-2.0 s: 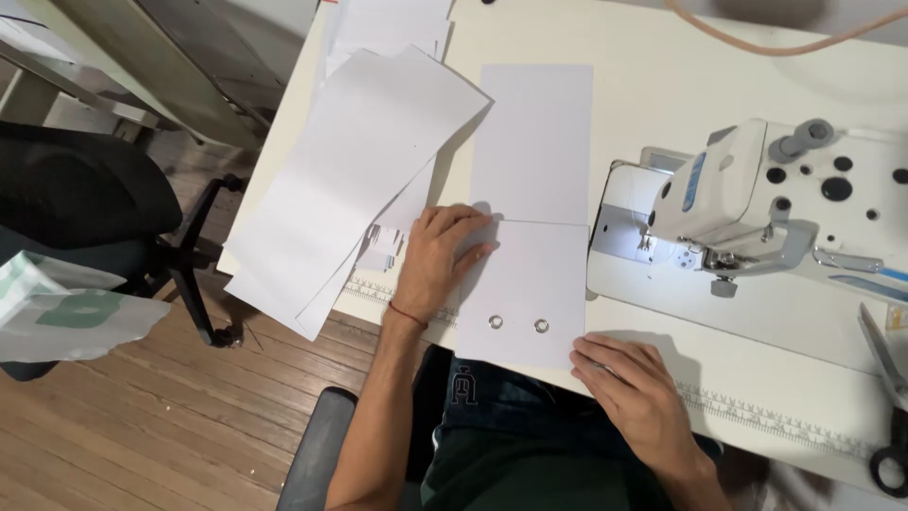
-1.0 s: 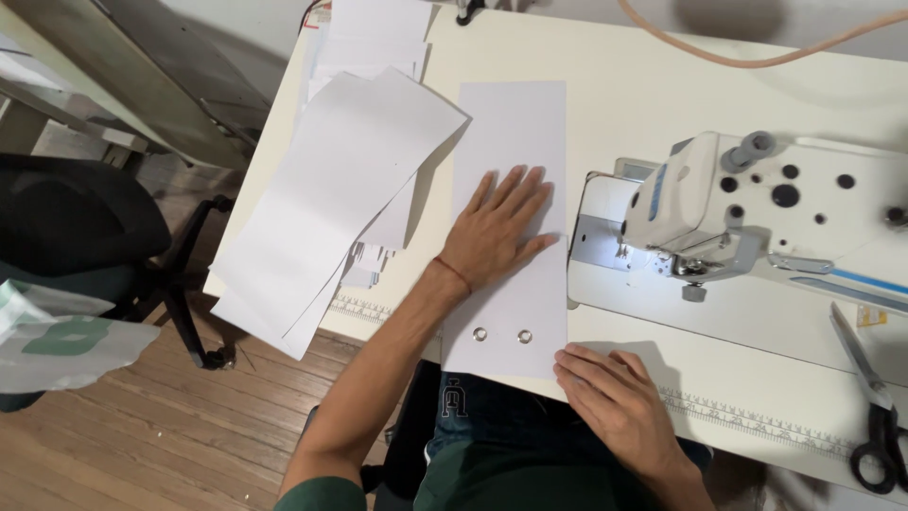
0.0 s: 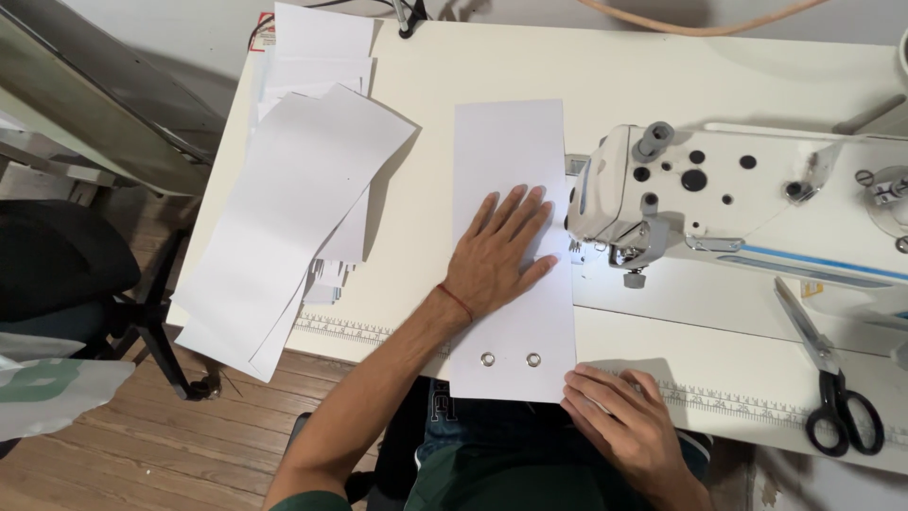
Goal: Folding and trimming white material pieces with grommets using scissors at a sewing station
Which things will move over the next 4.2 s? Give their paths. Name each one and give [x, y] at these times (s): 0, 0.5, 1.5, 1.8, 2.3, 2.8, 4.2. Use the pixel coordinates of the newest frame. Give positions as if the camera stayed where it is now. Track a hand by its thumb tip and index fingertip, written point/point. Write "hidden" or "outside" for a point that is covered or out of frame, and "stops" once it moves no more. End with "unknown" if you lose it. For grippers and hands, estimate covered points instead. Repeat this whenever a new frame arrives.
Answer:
white material piece with two grommets: [512, 250] [523, 231] [526, 224] [526, 224] [524, 226] [520, 230] [526, 234]
left hand: [555, 257]/[548, 204] [566, 241]/[566, 187] [566, 237]/[568, 185] [566, 238]/[569, 184] [568, 322]/[569, 258] [564, 329]/[568, 261] [571, 332]/[568, 259]
right hand: [564, 399]/[566, 394] [570, 385]/[564, 377] [559, 379]/[554, 371] [558, 378]/[553, 369] [573, 379]/[571, 349] [639, 269]/[633, 250] [845, 379]/[907, 352]

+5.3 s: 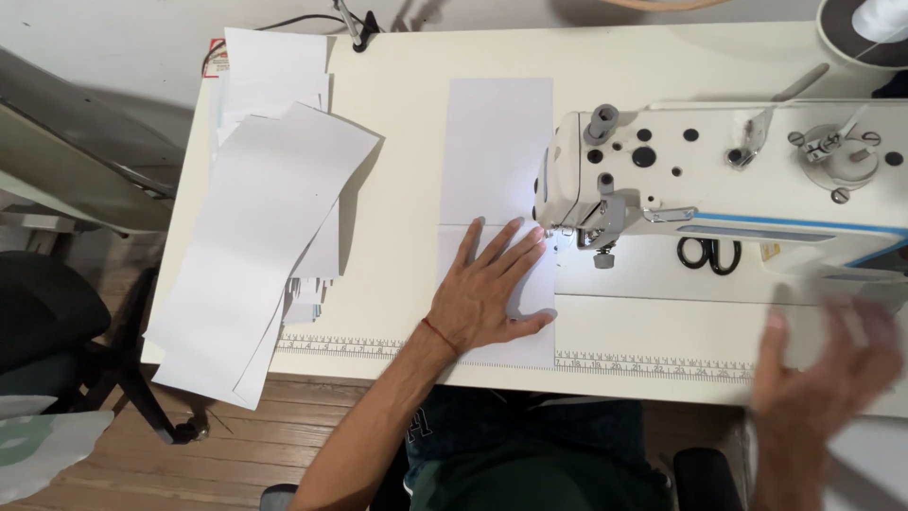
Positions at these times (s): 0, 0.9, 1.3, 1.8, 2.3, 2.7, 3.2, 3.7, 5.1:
white material piece with two grommets: [497, 224] [499, 224] [499, 225] [499, 227] [497, 224] [499, 225] [496, 226] [498, 223] [499, 203]
left hand: [555, 312]/[542, 245] [554, 318]/[542, 251] [554, 320]/[543, 254] [554, 319]/[543, 250] [547, 316]/[540, 243] [528, 312]/[510, 235] [535, 317]/[520, 244] [545, 350]/[536, 253] [543, 335]/[538, 230]
right hand: [776, 312]/[829, 294] [824, 327]/[841, 305] [821, 328]/[852, 303] [617, 369]/[620, 349] [556, 379]/[550, 363] [556, 382]/[547, 367] [556, 383]/[550, 371] [555, 379]/[549, 369] [557, 362]/[552, 339]

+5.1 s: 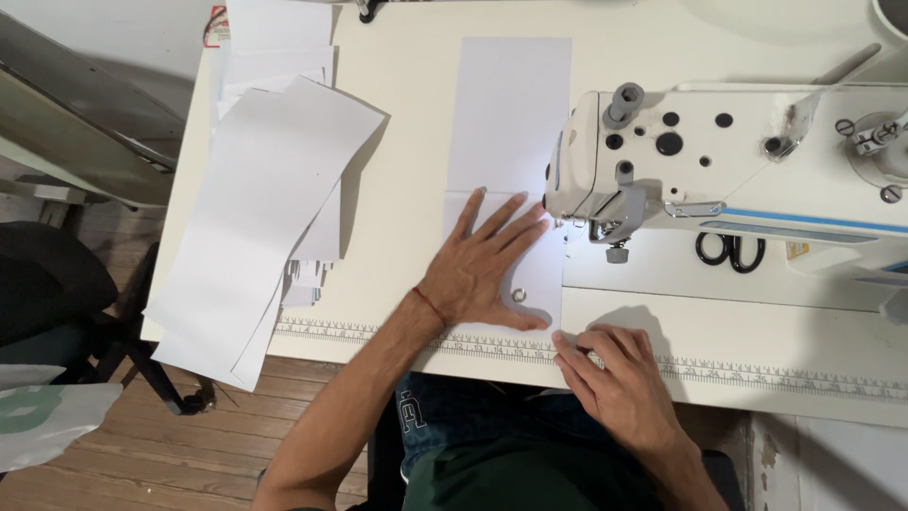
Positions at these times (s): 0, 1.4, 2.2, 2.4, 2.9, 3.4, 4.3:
white material piece with two grommets: [505, 190] [511, 153] [514, 136] [515, 130] [520, 114] [517, 107] [513, 93]
left hand: [547, 330]/[546, 220] [546, 291]/[556, 195] [553, 271]/[546, 194] [554, 265]/[554, 183] [553, 241]/[545, 204] [554, 235]/[550, 186] [549, 214]/[549, 168]
right hand: [561, 358]/[556, 335] [564, 322]/[560, 297] [567, 305]/[562, 282] [568, 299]/[566, 279] [573, 283]/[566, 265] [582, 283]/[577, 260] [824, 327]/[860, 302]

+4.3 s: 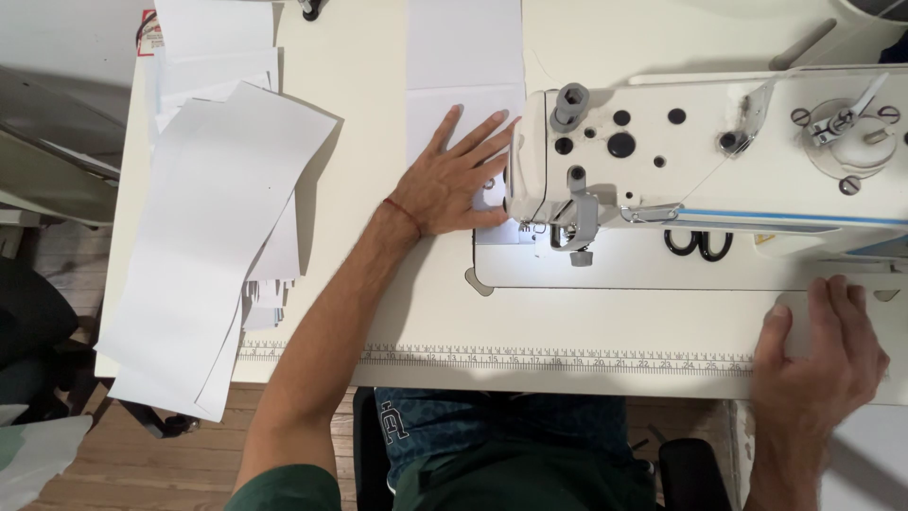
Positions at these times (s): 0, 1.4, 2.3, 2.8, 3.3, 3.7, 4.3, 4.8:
white material piece with two grommets: [464, 89] [460, 84] [441, 75] [378, 86] [371, 103] [371, 104] [385, 94] [398, 172]
black-handled scissors: [697, 233] [718, 290] [523, 363] [492, 319] [471, 287] [480, 302] [472, 259] [615, 349]
left hand: [511, 214]/[508, 165] [513, 206]/[510, 171] [500, 192]/[516, 133] [448, 194]/[456, 131] [457, 235]/[443, 161] [452, 208]/[437, 205] [444, 199]/[441, 204] [457, 286]/[464, 288]
right hand: [788, 310]/[821, 283] [739, 354]/[759, 323] [556, 413]/[519, 402] [522, 356]/[484, 379] [492, 316]/[461, 337] [496, 331]/[468, 351] [478, 295]/[467, 310] [635, 405]/[615, 373]

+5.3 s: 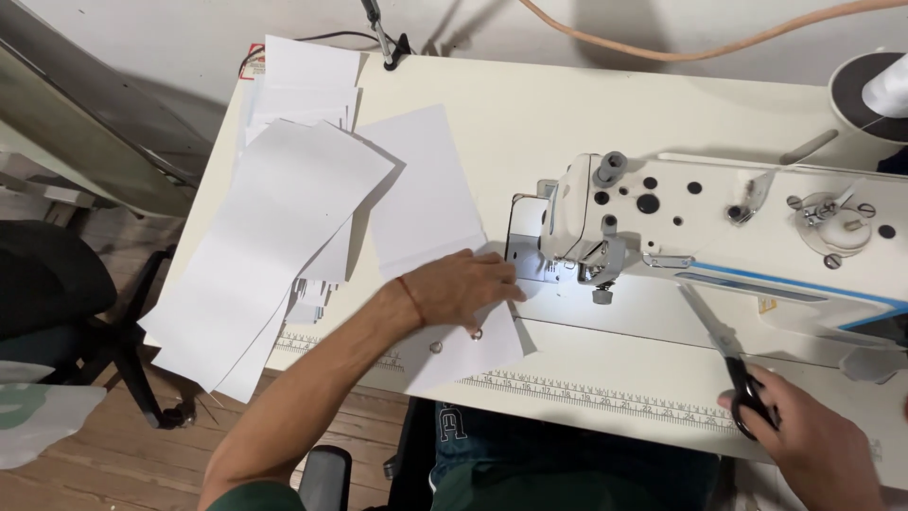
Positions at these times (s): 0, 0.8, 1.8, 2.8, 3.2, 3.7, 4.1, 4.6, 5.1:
white material piece with two grommets: [436, 250] [561, 432] [494, 364] [487, 356] stops
left hand: [475, 335]/[519, 299] [548, 386]/[528, 374] [541, 375]/[551, 306] [529, 393]/[542, 288] [526, 391]/[541, 287] [527, 390]/[541, 285] [537, 378]/[541, 284] stops
right hand: [728, 404]/[748, 374] outside/[557, 430] [534, 422]/[539, 392] [532, 411]/[537, 381] [529, 414]/[534, 380] [530, 414]/[533, 379] [554, 398]/[551, 363] [602, 289]/[594, 296] [648, 309]/[653, 293]

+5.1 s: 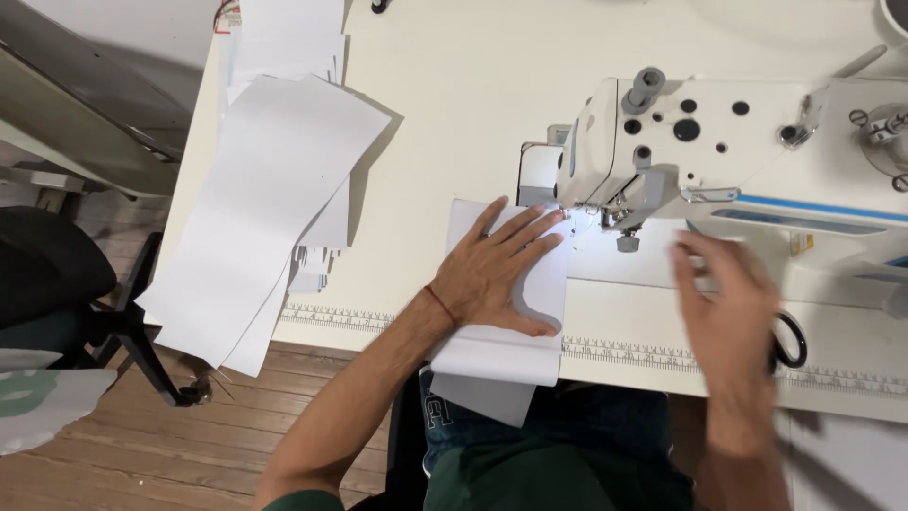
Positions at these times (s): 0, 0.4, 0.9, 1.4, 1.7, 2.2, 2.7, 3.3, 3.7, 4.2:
white material piece with two grommets: [499, 315] [501, 317] [502, 316] [500, 316] [501, 314] [503, 310] [504, 304] [505, 295] [507, 285] [508, 272]
left hand: [559, 336]/[559, 236] [558, 336]/[561, 233] [559, 337]/[563, 233] [557, 336]/[562, 232] [558, 334]/[557, 229] [556, 325]/[557, 216] [557, 311]/[554, 206] [558, 298]/[545, 197] [559, 286]/[554, 178] [561, 270]/[553, 171]
right hand: [678, 253]/[684, 236] [837, 320]/[904, 286] [866, 314]/[869, 289] [829, 334]/[894, 313] [570, 371]/[584, 346] [539, 380]/[546, 358] [541, 380]/[547, 357] [542, 380]/[548, 357] [544, 375]/[549, 349] [541, 370]/[552, 341]

